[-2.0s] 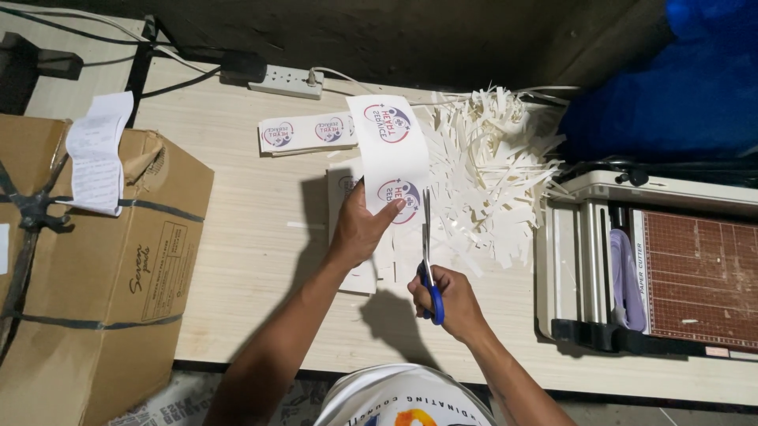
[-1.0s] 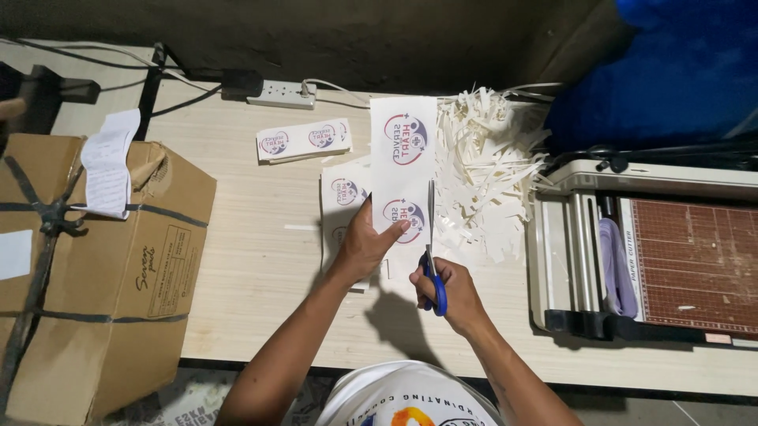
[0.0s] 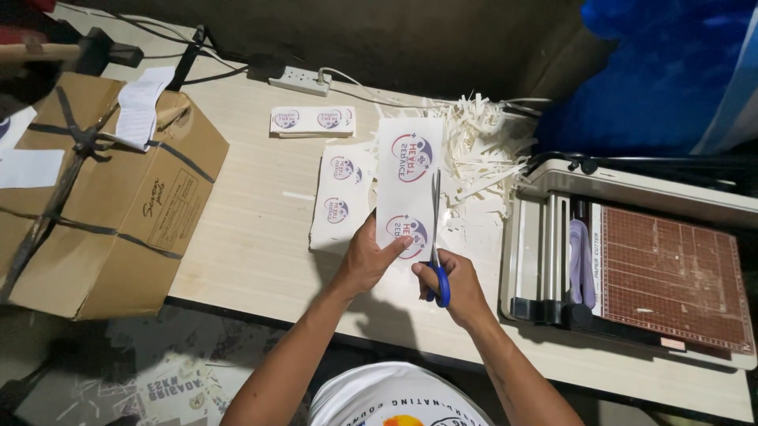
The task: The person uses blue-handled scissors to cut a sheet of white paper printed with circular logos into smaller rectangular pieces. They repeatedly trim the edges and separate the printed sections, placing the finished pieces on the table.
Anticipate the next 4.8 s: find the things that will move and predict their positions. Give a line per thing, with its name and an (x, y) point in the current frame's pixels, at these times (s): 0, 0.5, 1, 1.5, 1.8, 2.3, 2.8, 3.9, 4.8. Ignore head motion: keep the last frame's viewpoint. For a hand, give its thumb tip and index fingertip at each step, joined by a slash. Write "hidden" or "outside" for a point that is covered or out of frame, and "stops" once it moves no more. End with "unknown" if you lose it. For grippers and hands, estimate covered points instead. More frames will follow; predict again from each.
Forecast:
blue-handled scissors: (435, 248) (418, 238) (413, 235) (437, 230) (444, 220) (440, 207) (443, 203) (429, 204) (405, 218)
white paper sheet with two round logos: (409, 192) (394, 188) (395, 198) (414, 197) (420, 199) (414, 197) (413, 198) (354, 186) (348, 157)
left hand: (412, 239)/(405, 212) (390, 235)/(389, 211) (382, 242)/(390, 222) (406, 242)/(408, 218) (411, 241)/(412, 216) (409, 236)/(409, 214) (405, 232)/(404, 210) (401, 197)/(400, 199) (399, 164)/(399, 166)
right hand: (413, 265)/(419, 274) (393, 253)/(398, 261) (387, 240)/(388, 240) (411, 237)/(411, 243) (419, 227)/(418, 225) (416, 215)/(414, 217) (420, 214)/(422, 219) (406, 218)/(409, 217) (387, 233)/(393, 242)

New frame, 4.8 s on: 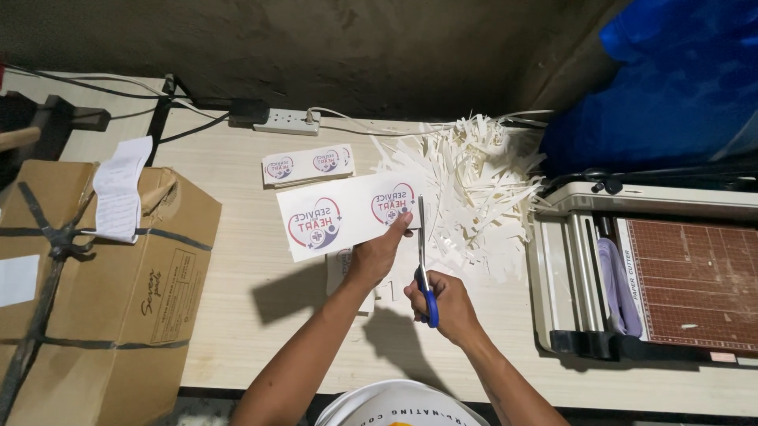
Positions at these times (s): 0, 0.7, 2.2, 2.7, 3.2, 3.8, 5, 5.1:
blue-handled scissors: (423, 269) (432, 259) (424, 273) (419, 272) (420, 270) (427, 261) (436, 247) (436, 247)
white paper sheet with two round logos: (352, 214) (367, 225) (384, 167) (390, 165) (392, 165) (405, 178) (410, 193) (411, 193)
left hand: (410, 215)/(409, 214) (422, 233)/(419, 231) (397, 216)/(386, 205) (401, 214)/(392, 200) (402, 213)/(394, 200) (413, 228)/(404, 214) (419, 241)/(412, 230) (420, 241)/(414, 231)
right hand: (405, 288)/(413, 296) (415, 278)/(420, 285) (406, 299)/(411, 295) (400, 296)/(406, 299) (403, 292)/(409, 299) (407, 281)/(412, 286) (414, 264)/(420, 273) (415, 264)/(423, 275)

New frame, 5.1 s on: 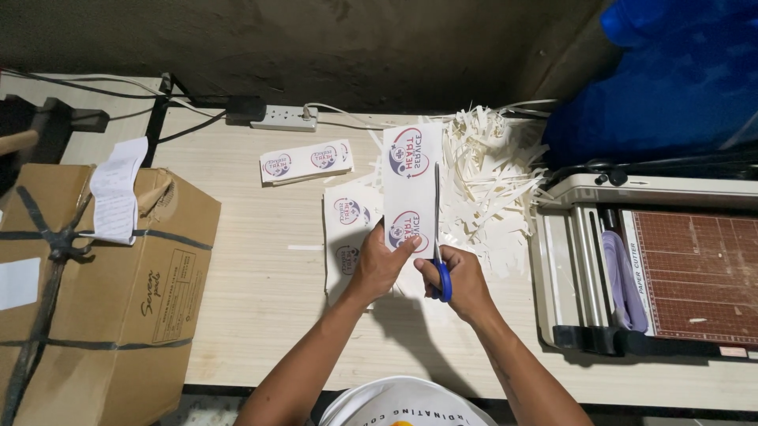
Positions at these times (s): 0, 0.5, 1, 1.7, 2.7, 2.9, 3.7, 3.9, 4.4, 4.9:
blue-handled scissors: (437, 244) (444, 233) (444, 232) (448, 227) (464, 225) (452, 240) (441, 258) (438, 263) (427, 258) (448, 232)
white paper sheet with two round logos: (411, 189) (420, 202) (420, 202) (417, 207) (349, 208) (311, 170) (306, 163) stops
white paper sheet with two round logos: (347, 237) (347, 237) (347, 237) (347, 237) (347, 237) (347, 237) (347, 237) (340, 232) (349, 217) (372, 237)
left hand: (419, 238)/(414, 228) (423, 249)/(415, 239) (421, 249)/(418, 237) (423, 256)/(421, 243) (310, 221)/(309, 213) (277, 189)/(279, 187) (344, 240)/(323, 233) (338, 243)/(322, 236) (345, 233)/(338, 228) (400, 257)/(389, 239)
right hand: (415, 261)/(424, 272) (422, 247)/(421, 249) (421, 246)/(423, 251) (426, 244)/(426, 248) (444, 245)/(445, 248) (434, 260)/(437, 264) (425, 274)/(429, 280) (421, 281)/(426, 287) (412, 272)/(410, 281) (426, 258)/(426, 252)

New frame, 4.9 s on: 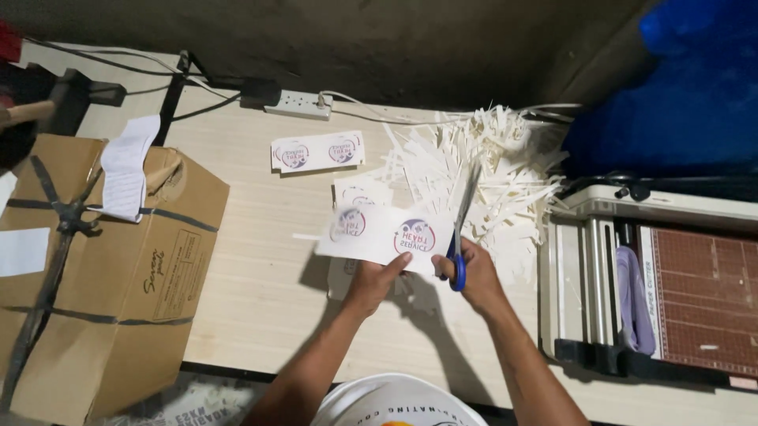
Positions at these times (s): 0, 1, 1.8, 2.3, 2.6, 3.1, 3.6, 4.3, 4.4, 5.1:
blue-handled scissors: (458, 233) (425, 267) (434, 264) (443, 252) (446, 252) (496, 228) (462, 242) (429, 273) (430, 270) (431, 265)
white paper sheet with two round logos: (381, 234) (357, 203) (363, 206) (377, 216) (379, 213) (411, 217) (420, 215) (391, 160) (394, 159) (399, 157)
left hand: (407, 254)/(396, 234) (407, 216)/(401, 205) (416, 218)/(411, 210) (426, 229)/(424, 221) (429, 229)/(425, 222) (430, 260)/(431, 240) (424, 239)/(416, 220) (394, 191)/(389, 169) stops
right hand: (433, 258)/(433, 251) (406, 293)/(412, 289) (414, 287)/(421, 296) (421, 273)/(428, 282) (423, 272)/(430, 283) (460, 249)/(464, 241) (433, 264)/(441, 265) (410, 298)/(415, 297) (410, 295)/(415, 295) (414, 287)/(418, 295)

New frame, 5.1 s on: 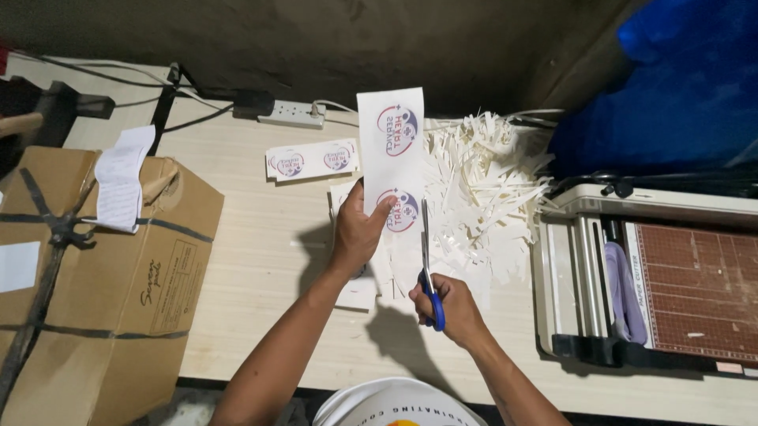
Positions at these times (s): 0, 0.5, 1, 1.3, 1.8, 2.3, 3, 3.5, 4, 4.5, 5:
blue-handled scissors: (426, 270) (428, 265) (431, 257) (432, 255) (433, 254) (442, 247) (450, 234) (451, 232) (455, 226) (513, 202) (497, 218)
white paper sheet with two round logos: (393, 164) (399, 169) (403, 176) (404, 177) (407, 181) (414, 194) (421, 203) (422, 204) (424, 210) (421, 250) (405, 218)
left hand: (395, 199)/(388, 178) (399, 202)/(393, 181) (403, 208)/(397, 187) (405, 210)/(399, 188) (406, 212)/(401, 191) (413, 223)/(407, 201) (417, 235)/(414, 213) (418, 234)/(414, 212) (419, 239)/(413, 215) (402, 266)/(408, 234) (409, 249)/(412, 243)
right hand: (411, 292)/(416, 299) (410, 287)/(417, 294) (412, 280)/(418, 286) (413, 277)/(420, 284) (413, 275)/(420, 282) (419, 262)/(424, 271) (425, 247)/(422, 246) (425, 247)/(427, 255) (428, 241)/(430, 248) (478, 223)/(482, 219) (462, 232)/(467, 230)

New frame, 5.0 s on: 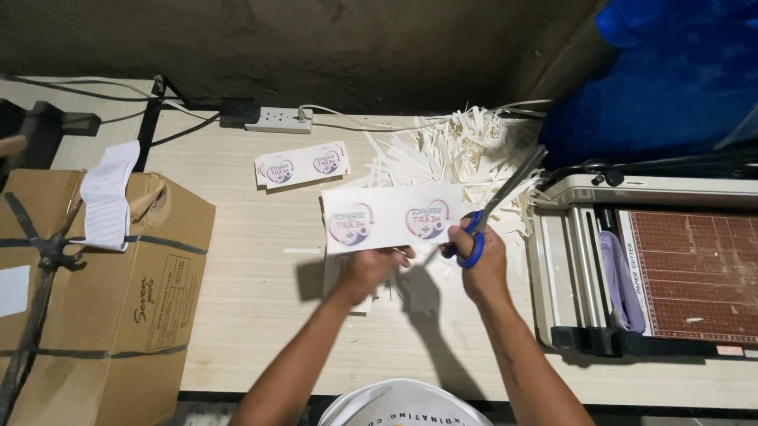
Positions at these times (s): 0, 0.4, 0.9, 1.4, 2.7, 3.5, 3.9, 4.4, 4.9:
blue-handled scissors: (487, 213) (432, 248) (415, 265) (417, 262) (441, 246) (435, 249) (415, 266) (417, 264) (421, 256)
white paper sheet with two round logos: (394, 218) (349, 220) (343, 213) (347, 211) (358, 208) (386, 172) (382, 160) (386, 161) (401, 172)
left hand: (400, 249)/(403, 242) (401, 221)/(402, 217) (397, 212)/(400, 211) (400, 211)/(402, 211) (407, 229)/(402, 227) (391, 217)/(386, 200) (388, 205)/(382, 189) (392, 205)/(387, 189) (401, 215)/(394, 194)
right hand: (453, 228)/(457, 226) (411, 273)/(414, 271) (397, 289)/(404, 291) (400, 284)/(409, 293) (420, 265)/(423, 266) (412, 272)/(417, 269) (398, 291)/(403, 291) (400, 287)/(407, 293) (403, 279)/(409, 285)

